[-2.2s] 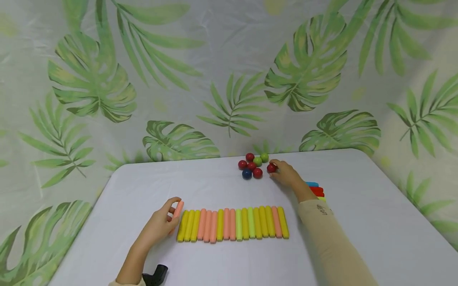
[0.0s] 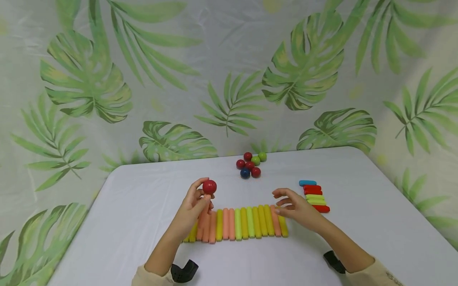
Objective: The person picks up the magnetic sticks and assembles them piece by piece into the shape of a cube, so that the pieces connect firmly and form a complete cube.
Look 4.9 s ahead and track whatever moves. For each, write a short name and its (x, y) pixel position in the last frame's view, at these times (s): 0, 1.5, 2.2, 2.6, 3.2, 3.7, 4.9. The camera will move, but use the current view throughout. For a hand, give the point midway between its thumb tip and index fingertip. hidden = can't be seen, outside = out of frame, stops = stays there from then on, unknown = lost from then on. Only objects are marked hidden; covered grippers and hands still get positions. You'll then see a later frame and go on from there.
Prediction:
long pink magnetic stick: (205, 207) (213, 220) (210, 228) (208, 227) (208, 227) (213, 224) (228, 205)
red magnetic ball: (210, 187) (216, 197) (204, 202) (201, 200) (201, 200) (202, 202) (209, 204)
long yellow magnetic stick: (283, 224) (240, 198) (228, 194) (225, 192) (225, 193) (223, 189) (214, 179)
red magnetic ball: (255, 172) (255, 172) (255, 172) (256, 173) (252, 177) (242, 176) (219, 161)
left hand: (213, 186) (221, 194) (220, 197) (217, 195) (217, 195) (218, 194) (217, 185)
right hand: (275, 200) (244, 198) (256, 171) (256, 172) (254, 176) (245, 175) (274, 214)

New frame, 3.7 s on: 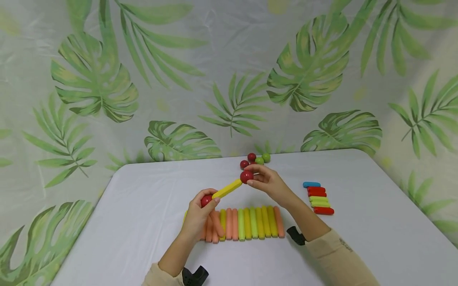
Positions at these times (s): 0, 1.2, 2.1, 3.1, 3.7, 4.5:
long pink magnetic stick: (217, 223) (232, 205) (230, 200) (230, 198) (228, 196) (229, 201)
long yellow magnetic stick: (227, 189) (218, 179) (218, 176) (214, 184) (210, 186) (212, 189)
red magnetic ball: (246, 176) (223, 161) (223, 160) (217, 164) (210, 164) (214, 168)
long pink magnetic stick: (279, 222) (279, 218) (242, 163) (235, 164) (227, 161) (229, 168)
left hand: (222, 194) (221, 185) (221, 182) (229, 162) (221, 162) (224, 168)
right hand: (249, 175) (277, 215) (245, 164) (239, 163) (249, 175) (249, 167)

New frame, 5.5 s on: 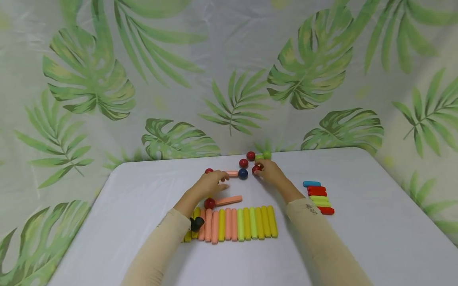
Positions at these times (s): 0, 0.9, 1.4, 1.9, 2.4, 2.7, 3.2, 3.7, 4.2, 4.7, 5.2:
long pink magnetic stick: (229, 200) (233, 198) (233, 201) (231, 201) (231, 201) (231, 202) (232, 204) (248, 204) stops
red magnetic ball: (210, 203) hidden hidden hidden (211, 203) (211, 203) (212, 204) (228, 204) (231, 205) stops
long yellow magnetic stick: hidden (210, 184) (210, 184) (210, 184) (210, 184) (210, 187) (212, 187) (226, 188) (231, 189) stops
red magnetic ball: (209, 172) (209, 172) (209, 172) (209, 172) (209, 172) (209, 172) (213, 173) (226, 173) stops
long pink magnetic stick: (229, 173) (229, 173) (229, 173) (229, 173) (229, 173) (229, 173) (230, 173) (242, 173) (246, 173) stops
dark blue magnetic ball: (243, 174) (243, 174) (243, 174) (243, 174) (243, 174) (243, 174) (246, 172) (259, 172) (263, 172) stops
red magnetic ball: (256, 170) (248, 195) (249, 199) (249, 199) (249, 199) (250, 202) (251, 204) (268, 204) (271, 206) stops
long yellow magnetic stick: (272, 222) (272, 222) (272, 221) (267, 192) (249, 180) (247, 184) (248, 187) (262, 187) (266, 183) stops
left hand: (232, 183) (232, 199) (233, 201) (227, 193) (219, 197) (219, 198) (221, 198) (235, 199) (219, 196) (193, 217) (186, 224)
right hand: (258, 168) (252, 193) (270, 214) (266, 183) (252, 171) (250, 173) (248, 173) (261, 173) (279, 171) (318, 209) (319, 215)

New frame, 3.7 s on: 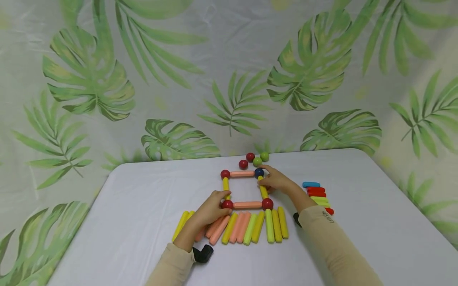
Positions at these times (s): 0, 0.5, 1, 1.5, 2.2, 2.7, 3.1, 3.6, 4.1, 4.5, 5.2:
long yellow magnetic stick: (180, 226) (180, 226) (180, 226) (179, 230) (183, 207) (211, 190) (237, 181) (244, 183) stops
short red magnetic stick: (329, 211) (329, 211) (329, 211) (320, 214) (268, 190) (262, 193) (262, 193) (261, 195) (260, 193) (263, 198) (261, 198)
left hand: (235, 200) (219, 197) (193, 218) (186, 225) (188, 200) (212, 183) (233, 176) (240, 176) (239, 173) (237, 176) (236, 178)
right hand: (261, 174) (279, 172) (318, 210) (319, 215) (268, 190) (263, 193) (261, 194) (260, 195) (256, 192) stops

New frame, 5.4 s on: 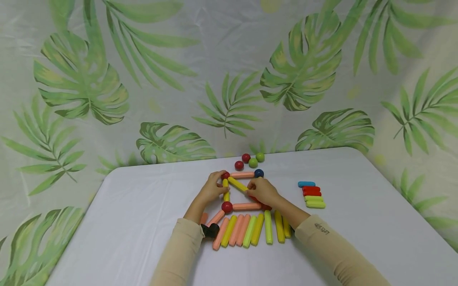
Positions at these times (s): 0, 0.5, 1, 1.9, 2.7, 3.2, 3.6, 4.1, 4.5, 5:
long pink magnetic stick: (217, 218) (217, 218) (217, 218) (216, 221) (207, 209) (223, 200) stops
green magnetic ball: (253, 163) (253, 163) (253, 163) (253, 163) (257, 165) (258, 162) (242, 169) (227, 184) (223, 185) (222, 186)
left hand: (231, 179) (228, 188) (230, 191) (223, 216) (214, 206) (228, 197) (231, 197) (229, 197) (228, 195) (231, 184)
right hand: (249, 191) (261, 183) (264, 185) (252, 161) (258, 164) (258, 160) (245, 168) (230, 182) (230, 182) (278, 207)

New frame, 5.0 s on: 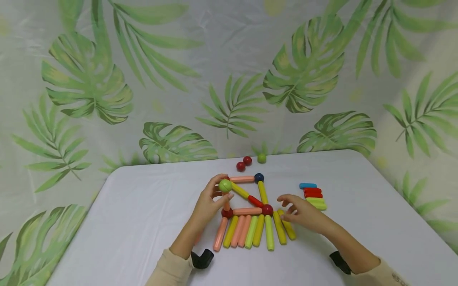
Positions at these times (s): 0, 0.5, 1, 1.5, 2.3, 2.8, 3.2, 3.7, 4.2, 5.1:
long yellow magnetic stick: (288, 226) (281, 201) (248, 186) (244, 186) (243, 191) (243, 190) (240, 182) stops
green magnetic ball: (262, 158) (262, 158) (262, 158) (262, 158) (262, 158) (268, 158) (270, 169) (265, 180) stops
long yellow magnetic stick: (279, 228) (279, 228) (279, 228) (279, 228) (279, 228) (279, 228) (279, 228) (279, 228) (279, 228) (272, 200)
right hand: (280, 208) (283, 204) (254, 187) (252, 182) (263, 160) (269, 157) (272, 168) (270, 178) (277, 214) (272, 198)

